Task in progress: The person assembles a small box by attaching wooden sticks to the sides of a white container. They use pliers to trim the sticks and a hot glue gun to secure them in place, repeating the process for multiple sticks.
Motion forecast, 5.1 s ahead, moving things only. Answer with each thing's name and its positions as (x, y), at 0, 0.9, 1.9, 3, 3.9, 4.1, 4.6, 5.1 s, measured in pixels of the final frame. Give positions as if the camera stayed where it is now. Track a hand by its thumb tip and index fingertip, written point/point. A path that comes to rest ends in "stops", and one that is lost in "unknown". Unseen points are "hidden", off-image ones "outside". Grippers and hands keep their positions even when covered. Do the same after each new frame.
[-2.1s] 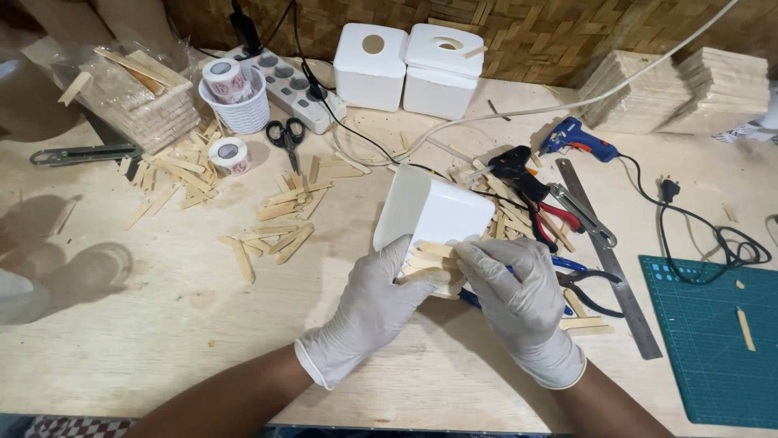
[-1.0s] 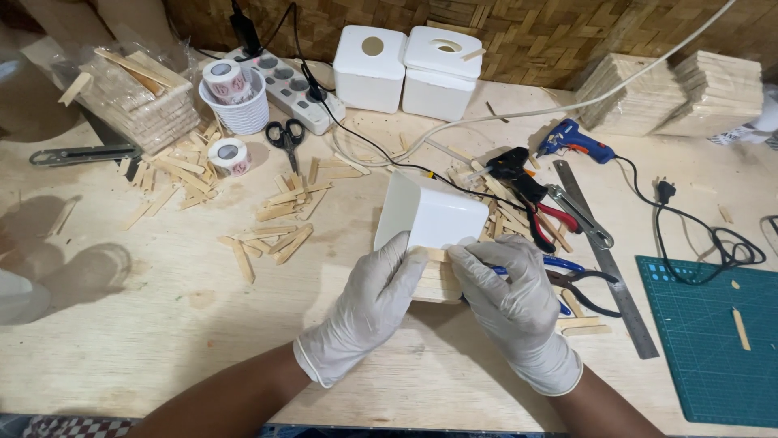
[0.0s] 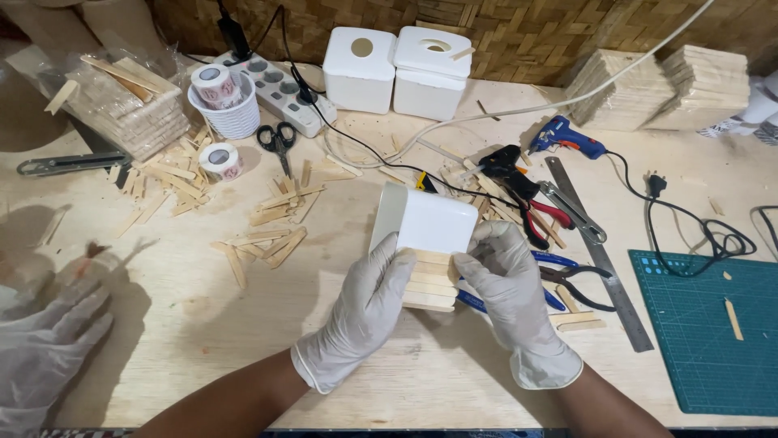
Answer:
left hand: (409, 252)/(421, 227) (436, 274)/(434, 238) (435, 260)/(437, 244) (419, 269)/(421, 257) (421, 243)/(421, 256) (413, 244)/(413, 255) (409, 252)/(410, 252) (415, 256)/(415, 247)
right hand: (448, 257)/(468, 241) (450, 256)/(469, 243) (432, 268)/(464, 249) (447, 259)/(464, 244) (451, 259)/(455, 241) (455, 260)/(454, 238) (446, 265)/(451, 237) (451, 256)/(453, 238)

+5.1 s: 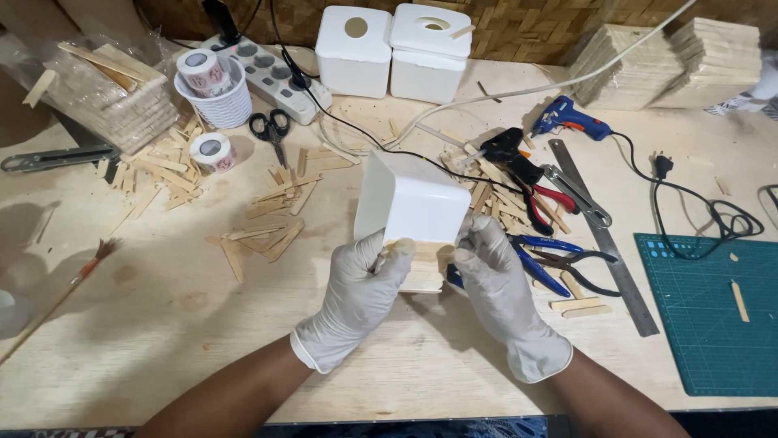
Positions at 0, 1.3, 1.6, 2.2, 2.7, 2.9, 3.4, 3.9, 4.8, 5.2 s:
white container partly clad in wooden sticks: (413, 219) (420, 223) (420, 222) (418, 218) (331, 150) (362, 197) (377, 192) (368, 206) stops
short trimmed wooden stick: (423, 247) (427, 251) (427, 251) (426, 241) (356, 171) hidden hidden hidden hidden hidden
left hand: (414, 246)/(414, 237) (416, 244)/(407, 278) (417, 244)/(404, 279) (412, 237)/(403, 267) (342, 169)/(345, 166) (386, 243)/(386, 226) (402, 248)/(406, 232) (262, 163)/(264, 149) (283, 201)/(286, 197) (274, 179)/(274, 168)
right hand: (451, 246)/(453, 228) (440, 247)/(457, 232) (439, 248)/(456, 232) (452, 237)/(456, 228) (513, 198)/(498, 187) (511, 193)/(506, 186) (504, 195)/(493, 199) (453, 251)/(449, 233) (448, 254)/(458, 230) (477, 228)/(480, 212)

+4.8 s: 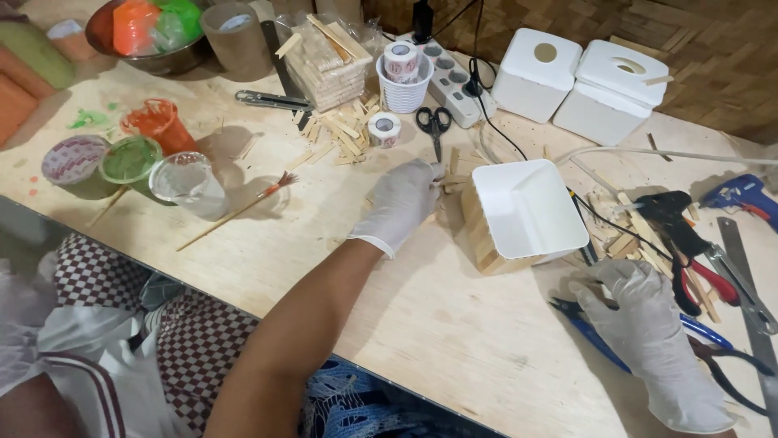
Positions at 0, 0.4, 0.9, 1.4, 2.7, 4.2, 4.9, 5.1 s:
wooden craft stick: hidden hidden hidden hidden outside (532, 318) stops
wooden craft stick: hidden hidden hidden hidden hidden (565, 307) (561, 326) (555, 316)
left hand: (434, 189)/(437, 187) (436, 168)/(438, 158) (324, 53)/(330, 54) (330, 49)/(335, 56) outside (539, 306)/(540, 300) (533, 319)/(537, 308) (535, 320)/(538, 308)
right hand: (575, 291)/(593, 273) (623, 276)/(633, 262) (675, 260)/(678, 261) (653, 273)/(674, 281) (638, 270)/(640, 267) (576, 329)/(586, 318) (575, 329)/(582, 317) (568, 338)/(574, 330)

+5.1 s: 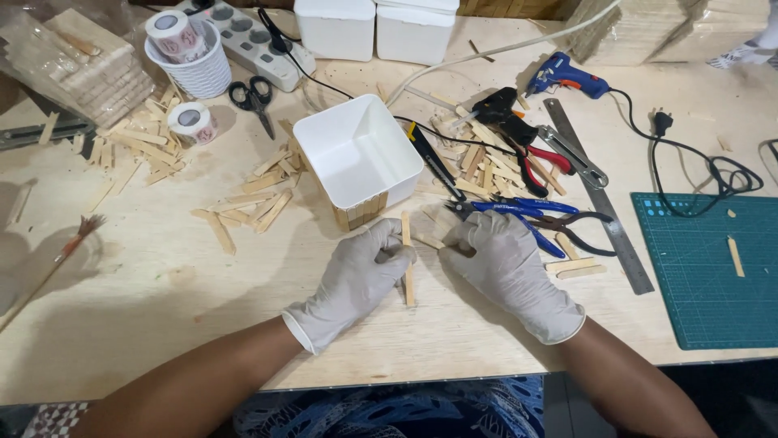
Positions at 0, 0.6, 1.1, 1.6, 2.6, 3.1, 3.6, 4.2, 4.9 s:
wooden craft stick: (407, 258) (418, 260) (415, 251) (429, 243) (426, 242) (423, 239) (423, 243) (433, 231) (414, 239)
wooden craft stick: (429, 241) (454, 247) (447, 243) (483, 234) stops
left hand: (407, 253)/(409, 240) (424, 258)/(419, 231) (419, 254)/(422, 239) (424, 250)/(421, 234) (412, 252)/(410, 239) (414, 247)/(414, 243) (424, 248)/(425, 253) (414, 238)/(421, 243) (417, 250)/(414, 249)
right hand: (445, 255)/(449, 246) (483, 245)/(480, 238) (474, 240)/(475, 226) (425, 280)/(427, 272) (438, 271)/(436, 270) (438, 270)/(434, 268) (419, 267)/(413, 281) (448, 258)/(442, 274) (434, 260)/(435, 250)

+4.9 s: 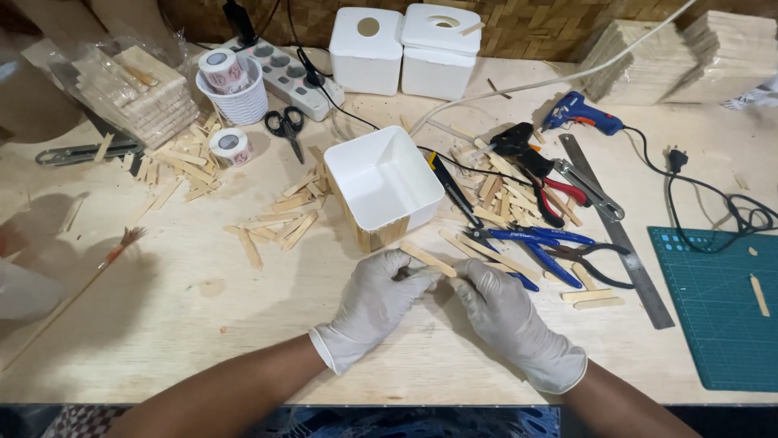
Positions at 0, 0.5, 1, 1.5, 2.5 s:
white container partly clad in wooden sticks: (383, 186) (390, 177) (447, 208) (437, 211) (434, 211)
wooden craft stick: (432, 260) (468, 230) (474, 222) (448, 231) (443, 239)
left hand: (435, 270)/(432, 269) (410, 237)/(399, 215) (460, 242)/(456, 222) (450, 245)/(455, 229) (433, 237)/(412, 271)
right hand: (450, 281)/(451, 272) (494, 256)/(484, 254) (505, 242)/(511, 222) (486, 242)/(494, 227) (481, 247)/(491, 241)

